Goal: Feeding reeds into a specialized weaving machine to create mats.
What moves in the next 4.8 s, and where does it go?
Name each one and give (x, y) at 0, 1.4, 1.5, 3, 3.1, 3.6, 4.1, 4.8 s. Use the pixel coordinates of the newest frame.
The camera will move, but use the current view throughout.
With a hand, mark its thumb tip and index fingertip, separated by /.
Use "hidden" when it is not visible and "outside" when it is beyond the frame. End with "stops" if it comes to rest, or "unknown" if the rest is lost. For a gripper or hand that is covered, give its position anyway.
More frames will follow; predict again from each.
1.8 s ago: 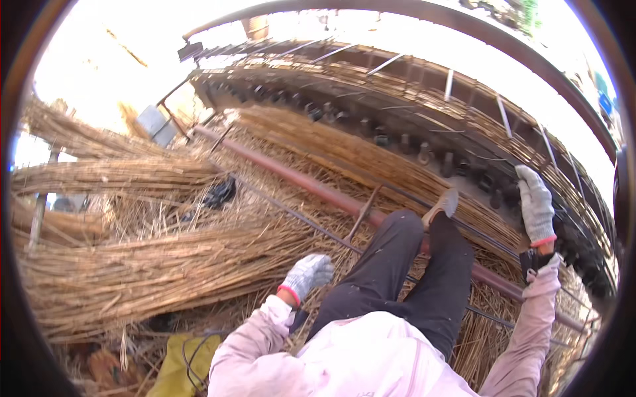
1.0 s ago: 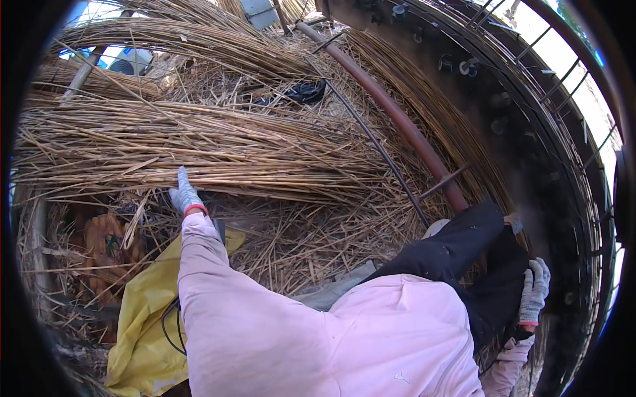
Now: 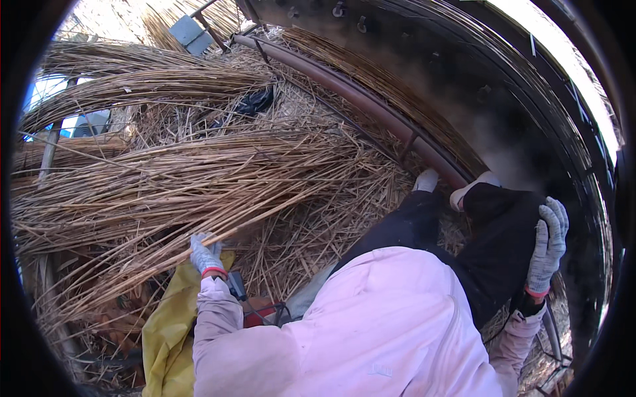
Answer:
small bunch of long reeds: (214, 234) hidden hidden (606, 240) (613, 255) (601, 227) (533, 83) (577, 116)

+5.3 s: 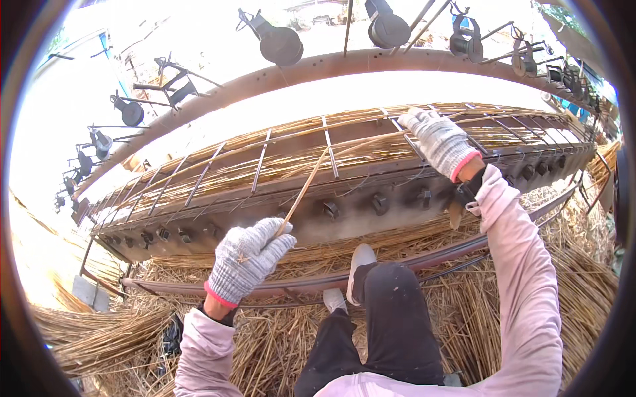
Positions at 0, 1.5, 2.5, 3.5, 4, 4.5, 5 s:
small bunch of long reeds: (348, 129) (339, 132) (349, 131) (360, 141) hidden hidden hidden
left hand: (289, 239)/(287, 227) (313, 353)/(315, 342) (345, 362)/(347, 356) (319, 352)/(321, 344) (337, 373)/(337, 355) (336, 362)/(330, 338) (336, 361)/(333, 337)
right hand: (417, 136)/(405, 121) (396, 193)/(399, 180) (386, 145)/(385, 126) (393, 137)/(385, 129) (390, 166)/(399, 156) (323, 228)/(335, 202) (303, 216)/(322, 198)

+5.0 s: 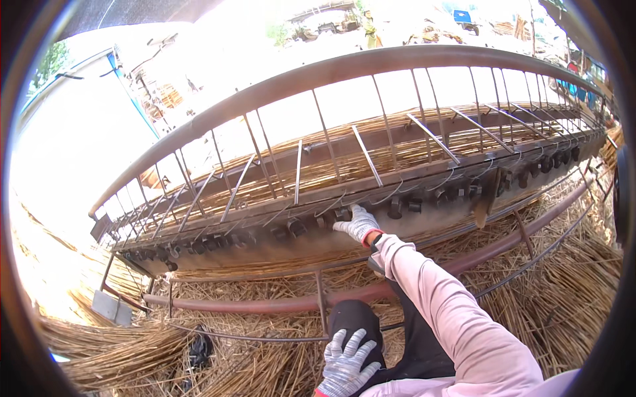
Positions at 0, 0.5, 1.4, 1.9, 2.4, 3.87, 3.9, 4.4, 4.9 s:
left hand: (377, 368)/(373, 344) (376, 365)/(372, 343) (372, 362)/(368, 343) (372, 363)/(368, 343) (370, 363)/(366, 344) (369, 358)/(364, 341) stops
right hand: (336, 226)/(353, 206) (353, 227)/(352, 224) (365, 221)/(374, 222) (357, 219)/(362, 210) (367, 249)/(374, 233) (458, 234)/(479, 217) (466, 226)/(490, 208) (506, 154)/(512, 146) (539, 126)/(535, 121)

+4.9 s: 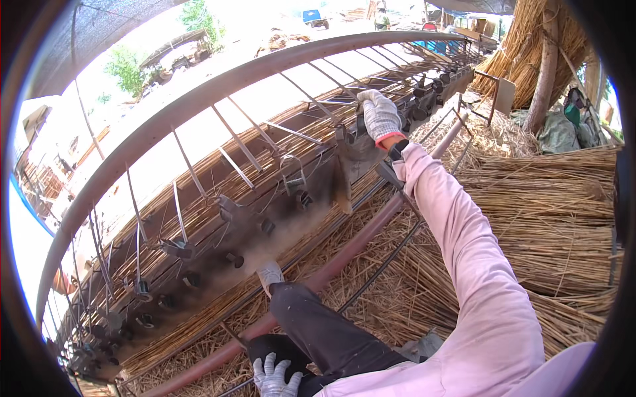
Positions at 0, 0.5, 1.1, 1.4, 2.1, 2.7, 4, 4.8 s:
right hand: (364, 100)/(359, 96) (375, 147)/(398, 129) (391, 113)/(400, 107) (402, 115)/(402, 110) (389, 273)/(391, 266) (371, 297)/(367, 291) (289, 300)/(273, 298) (249, 375)/(218, 353)

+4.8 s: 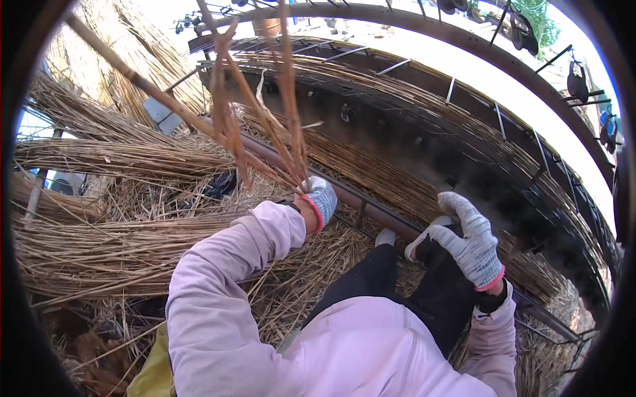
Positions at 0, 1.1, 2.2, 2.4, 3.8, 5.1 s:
small bunch of long reeds: (293, 179) (467, 217) (362, 147) (377, 111) (366, 162) (400, 108)
left hand: (315, 209)/(313, 204) (401, 291)/(411, 270) (246, 72)/(259, 79) (322, 65)/(331, 72) (281, 86)/(295, 89) (304, 44)/(307, 51)
right hand: (435, 232)/(446, 197) (611, 246)/(607, 231) (529, 243)/(518, 238) (434, 114)/(422, 108) (558, 281)/(556, 267) (540, 160)/(522, 147)

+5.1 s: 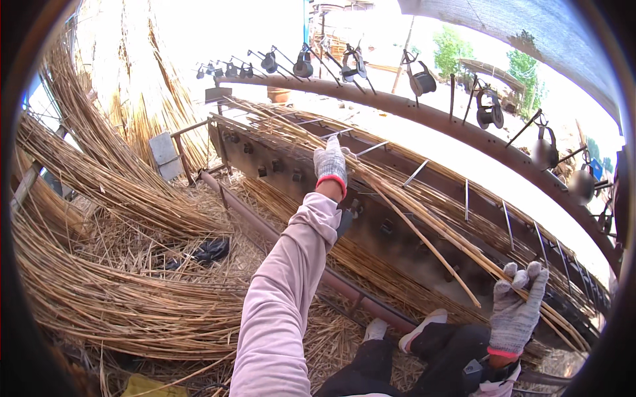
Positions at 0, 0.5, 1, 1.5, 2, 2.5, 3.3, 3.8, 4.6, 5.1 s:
small bunch of long reeds: (407, 203) (424, 186) (467, 212) (467, 212) (489, 206) (498, 221) (473, 204) (473, 204) hidden hidden
short broken reed piece: hidden (408, 173) hidden hidden hidden (382, 374) (386, 376) (403, 359) (428, 358) (417, 369)
left hand: (331, 134)/(332, 142) (417, 202)/(414, 209) (386, 381)/(382, 374) (374, 378)/(377, 370) (371, 381)/(373, 373) (382, 384)/(386, 375) (381, 380)/(382, 371) (389, 374)/(394, 364) (403, 372)/(408, 361) (401, 375)/(402, 367)
right hand: (546, 274)/(533, 265) (537, 256)/(525, 256) (500, 324)/(511, 310) (537, 247)/(548, 222) (528, 222)/(531, 206) (532, 243)/(534, 241) (527, 249)/(534, 223) (529, 260)/(540, 236) (478, 346)/(489, 331) (429, 369)/(437, 354)

